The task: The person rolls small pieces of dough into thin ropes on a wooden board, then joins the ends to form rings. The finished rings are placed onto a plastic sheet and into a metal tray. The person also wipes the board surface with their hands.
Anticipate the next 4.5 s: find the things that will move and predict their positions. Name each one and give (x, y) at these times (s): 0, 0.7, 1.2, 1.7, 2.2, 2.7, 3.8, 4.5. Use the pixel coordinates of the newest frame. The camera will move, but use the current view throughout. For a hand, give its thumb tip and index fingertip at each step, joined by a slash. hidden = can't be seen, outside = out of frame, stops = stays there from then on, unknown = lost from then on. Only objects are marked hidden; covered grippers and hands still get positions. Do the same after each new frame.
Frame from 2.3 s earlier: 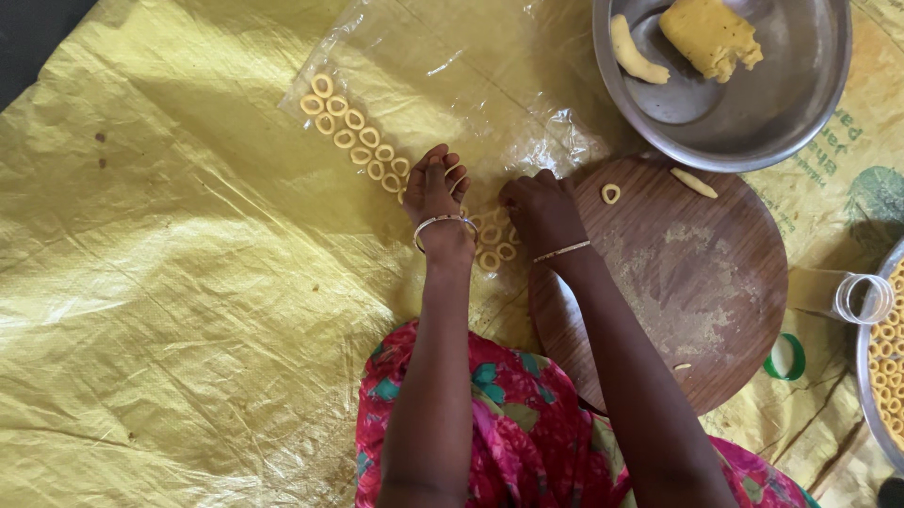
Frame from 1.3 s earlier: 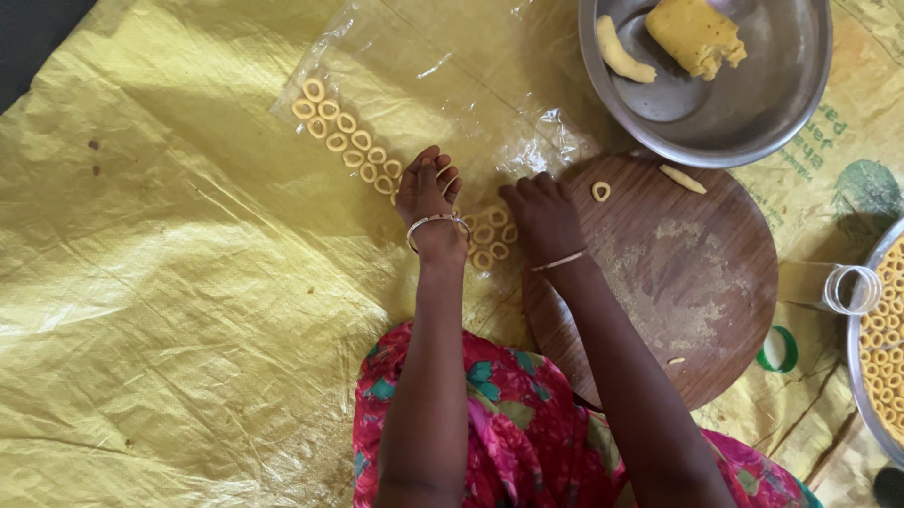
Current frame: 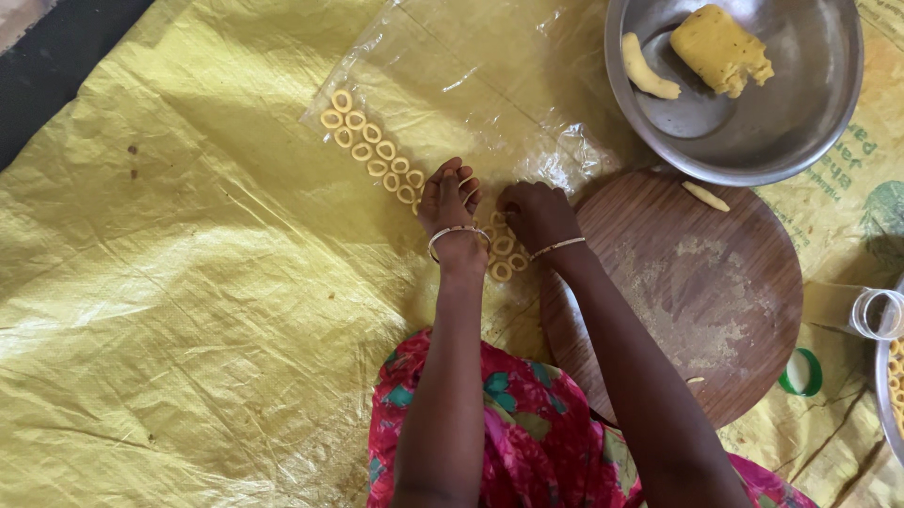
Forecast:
small dough ring: (585, 275) (585, 275) (582, 264) (528, 235) (470, 204) (467, 211) stops
short dough rope: (705, 196) (705, 196) (705, 196) (705, 196) (705, 196) (705, 196) (630, 405) hidden
tiny dough scrap: (695, 380) (695, 380) (695, 380) (695, 380) (695, 380) (695, 380) (659, 373) hidden
left hand: (449, 173)/(455, 162) (448, 175)/(453, 165) (442, 178)/(448, 166) (396, 176)/(398, 163) (401, 174)/(407, 161) (405, 178)/(410, 166) (414, 177)/(419, 170) (454, 194)/(460, 190)
right hand: (507, 213)/(505, 210) (576, 222)/(566, 208) (594, 265)/(590, 252) (484, 197)/(486, 192) (485, 199)/(481, 193) (498, 210)/(480, 191) (631, 428)/(653, 380) (611, 286)/(658, 253)

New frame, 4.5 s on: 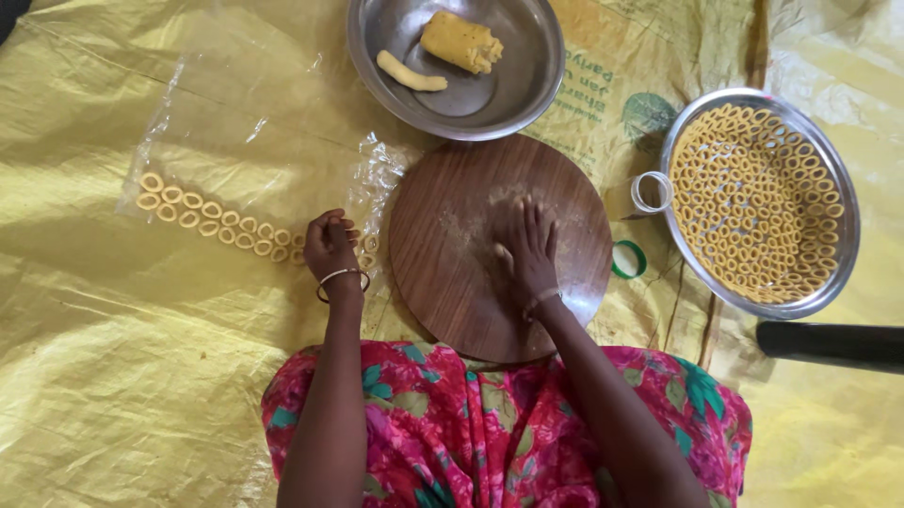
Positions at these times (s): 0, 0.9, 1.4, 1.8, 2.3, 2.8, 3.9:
left hand: (336, 220)/(341, 215) (463, 263)/(424, 214) (465, 265)/(426, 214) (467, 267)/(429, 212) (463, 268)/(426, 212) (467, 264)/(428, 209) (468, 263)/(430, 209)
right hand: (499, 247)/(521, 205) (503, 223)/(516, 183) (497, 287)/(494, 257) (523, 279)/(512, 256) (506, 176)/(526, 141) (523, 244)/(522, 231) (491, 270)/(510, 233)

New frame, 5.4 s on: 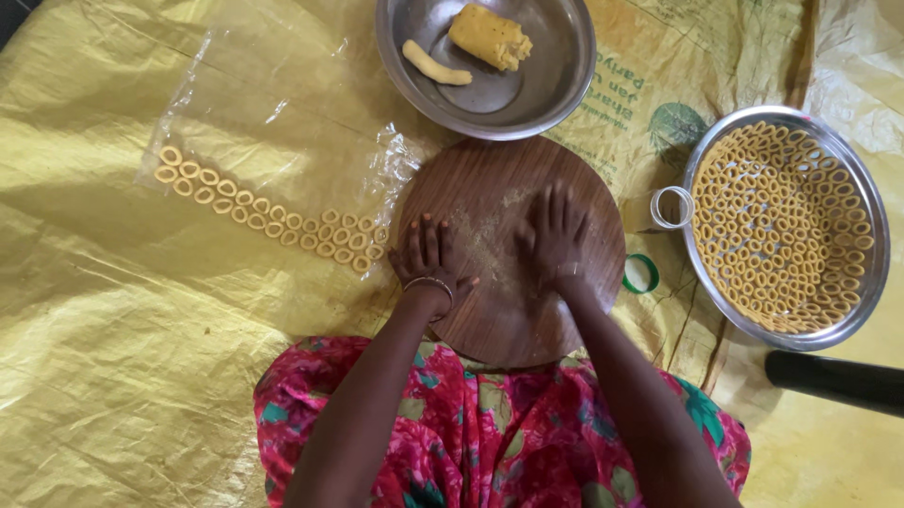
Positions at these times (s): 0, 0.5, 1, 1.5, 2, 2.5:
right hand: (521, 229)/(548, 191) (499, 275)/(501, 258) (509, 268)/(534, 229) (518, 281)/(521, 243) (495, 256)/(512, 216) (491, 279)/(508, 237)

